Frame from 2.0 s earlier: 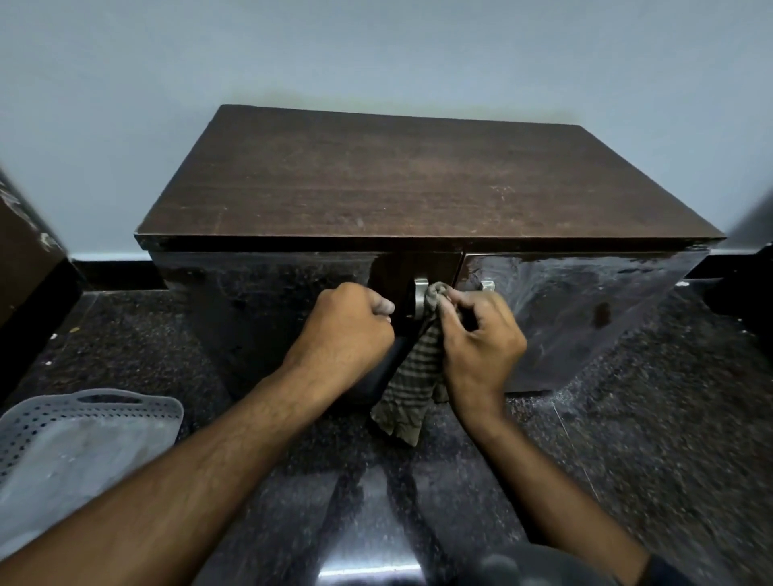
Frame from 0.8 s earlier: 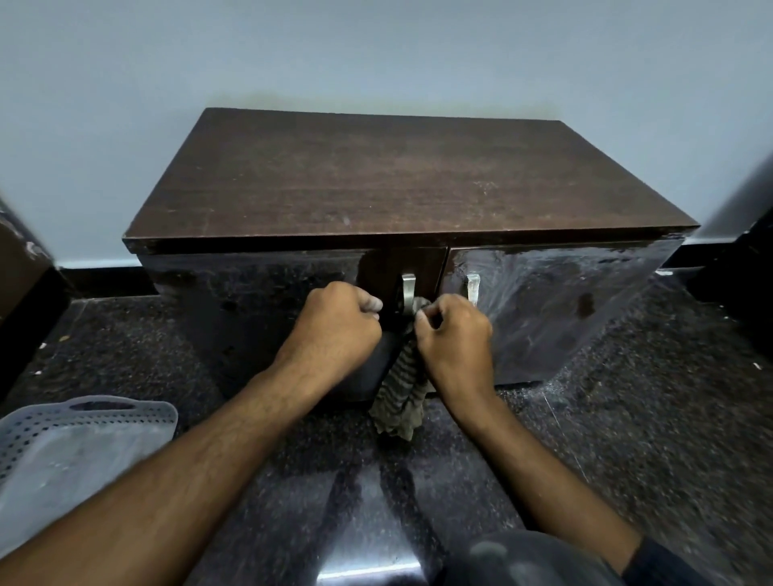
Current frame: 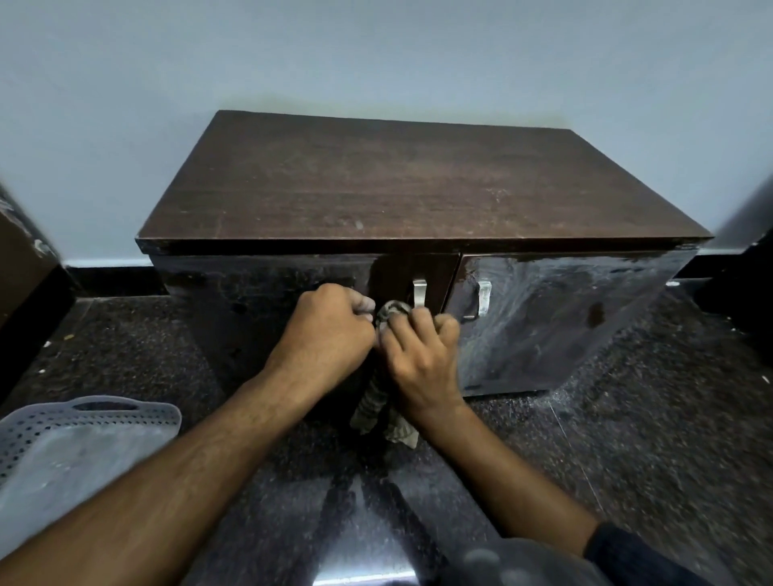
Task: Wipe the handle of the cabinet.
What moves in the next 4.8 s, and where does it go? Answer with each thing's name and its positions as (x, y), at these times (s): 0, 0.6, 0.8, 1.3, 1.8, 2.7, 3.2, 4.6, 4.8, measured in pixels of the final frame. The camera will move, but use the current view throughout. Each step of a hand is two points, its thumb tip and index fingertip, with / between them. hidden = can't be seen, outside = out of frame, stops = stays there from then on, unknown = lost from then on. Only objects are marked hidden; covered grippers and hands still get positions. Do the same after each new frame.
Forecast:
striped grey rag: (379, 384) (387, 373) (385, 378) (405, 365) (407, 371) (412, 376) (410, 375) (462, 357) (453, 359)
left hand: (361, 316)/(376, 300) (368, 311)/(381, 294) (366, 309)/(377, 291) (380, 313)/(402, 284) (400, 303)/(399, 283) (405, 299)/(406, 288) (413, 298)/(410, 289) (450, 305)/(458, 269) (443, 302)/(451, 267)
right hand: (388, 325)/(391, 338) (399, 299)/(399, 300) (393, 317)/(392, 328) (429, 295)/(430, 288) (424, 291)/(425, 277) (432, 311)/(435, 300) (431, 321)/(434, 317) (490, 289)/(494, 272) (465, 290)/(465, 273)

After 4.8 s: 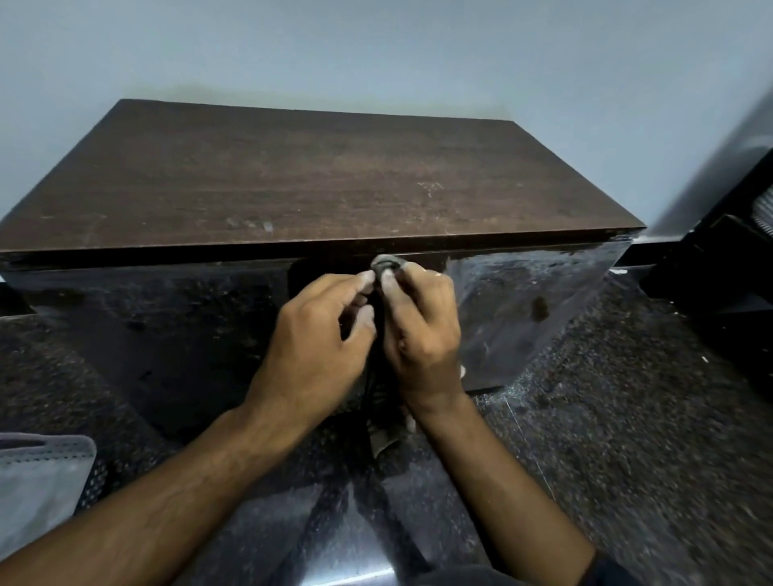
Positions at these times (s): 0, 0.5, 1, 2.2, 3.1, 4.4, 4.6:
striped grey rag: (384, 369) (414, 360) (425, 359) (409, 375) (412, 392) (378, 384) (379, 387)
left hand: (367, 307)/(375, 269) (376, 309)/(385, 263) (402, 327)/(407, 273) (402, 342)/(410, 298) (405, 343)/(415, 299) (366, 323)/(388, 281) (367, 326)/(392, 280)
right hand: (394, 292)/(394, 274) (452, 283)/(450, 271) (454, 278)/(455, 274) (444, 312)/(435, 302) (434, 334)/(433, 329) (406, 312)/(401, 315) (406, 308)/(400, 308)

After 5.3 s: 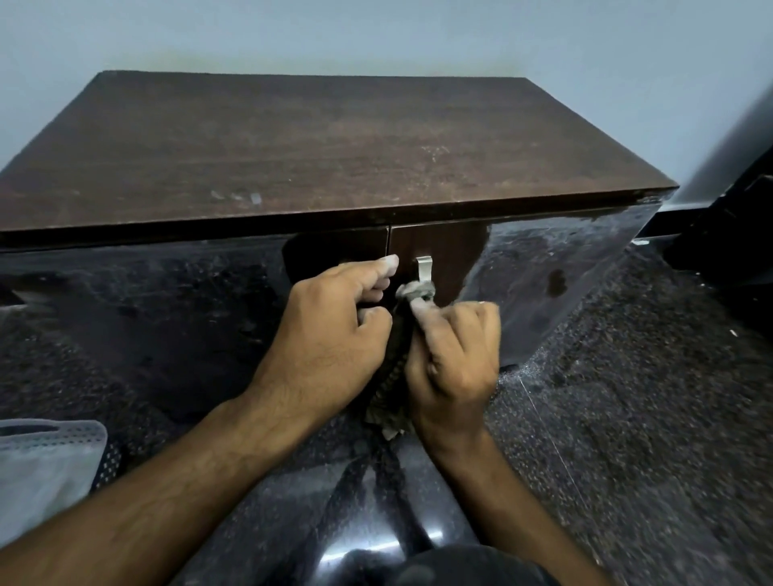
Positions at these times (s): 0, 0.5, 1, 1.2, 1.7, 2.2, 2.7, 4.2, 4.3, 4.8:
striped grey rag: (394, 365) (405, 365) (397, 376) (403, 367) (416, 362) (398, 356) (394, 365) (403, 364) (404, 362) (374, 387)
left hand: (376, 308)/(398, 251) (388, 325)/(411, 260) (384, 332)/(409, 267) (381, 330)/(405, 267) (378, 325)/(401, 261) (372, 320)/(393, 254) (369, 324)/(392, 255) (386, 337)/(398, 256) (384, 334)/(396, 257) (348, 317)/(374, 261)
right hand: (435, 317)/(425, 300) (425, 297)/(433, 281) (419, 309)/(427, 308) (429, 299)/(438, 289) (443, 288)/(427, 282) (421, 265)/(423, 257) (417, 283)/(414, 276) (422, 308)/(435, 287) (421, 307)/(434, 291) (381, 332)/(381, 320)

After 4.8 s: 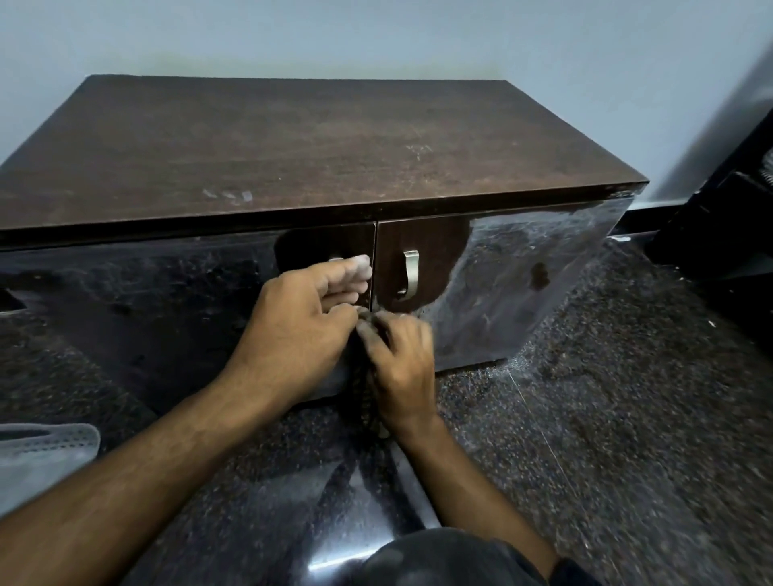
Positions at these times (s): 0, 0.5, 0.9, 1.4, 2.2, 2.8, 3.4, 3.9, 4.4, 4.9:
striped grey rag: (366, 381) (374, 368) (387, 370) (345, 360) (334, 347) (331, 364) (335, 352) (342, 349) (334, 364) (336, 349)
left hand: (340, 311)/(363, 257) (332, 311)/(357, 262) (327, 303)/(356, 269) (304, 298)/(321, 273) (294, 296)/(317, 263) (290, 291)/(309, 259) (284, 290)/(305, 263) (278, 284)/(300, 264) (305, 297)/(321, 265) (303, 297)/(326, 271)
right hand: (372, 327)/(372, 315) (383, 307)/(378, 292) (417, 323)/(413, 310) (356, 314)/(358, 307) (347, 291)/(353, 270) (347, 303)/(340, 286) (351, 264)/(341, 247) (369, 273)/(361, 256) (356, 311)/(354, 296) (363, 294)/(361, 284)

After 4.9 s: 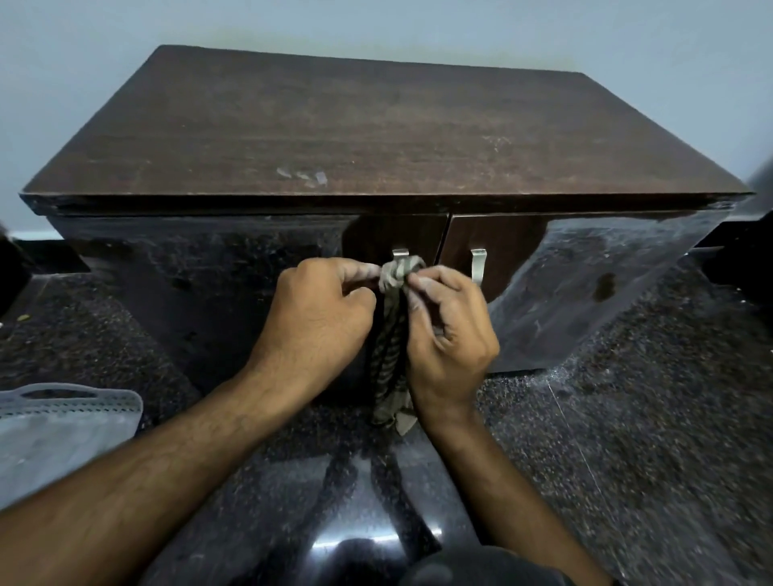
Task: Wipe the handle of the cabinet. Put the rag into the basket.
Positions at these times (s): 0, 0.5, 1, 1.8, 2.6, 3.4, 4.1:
striped grey rag: (390, 344) (392, 347) (377, 352) (387, 369) (401, 350) (182, 412) outside
left hand: (363, 288)/(388, 263) (367, 289)/(383, 264) (354, 285)/(373, 270) (355, 298)/(371, 279) (386, 388)/(385, 371) (116, 357)/(113, 367) outside
right hand: (422, 290)/(422, 280) (422, 290)/(421, 274) (399, 297)/(397, 289) (417, 310)/(410, 303) (414, 279)/(428, 265) (194, 398)/(169, 370) (17, 442)/(22, 434)

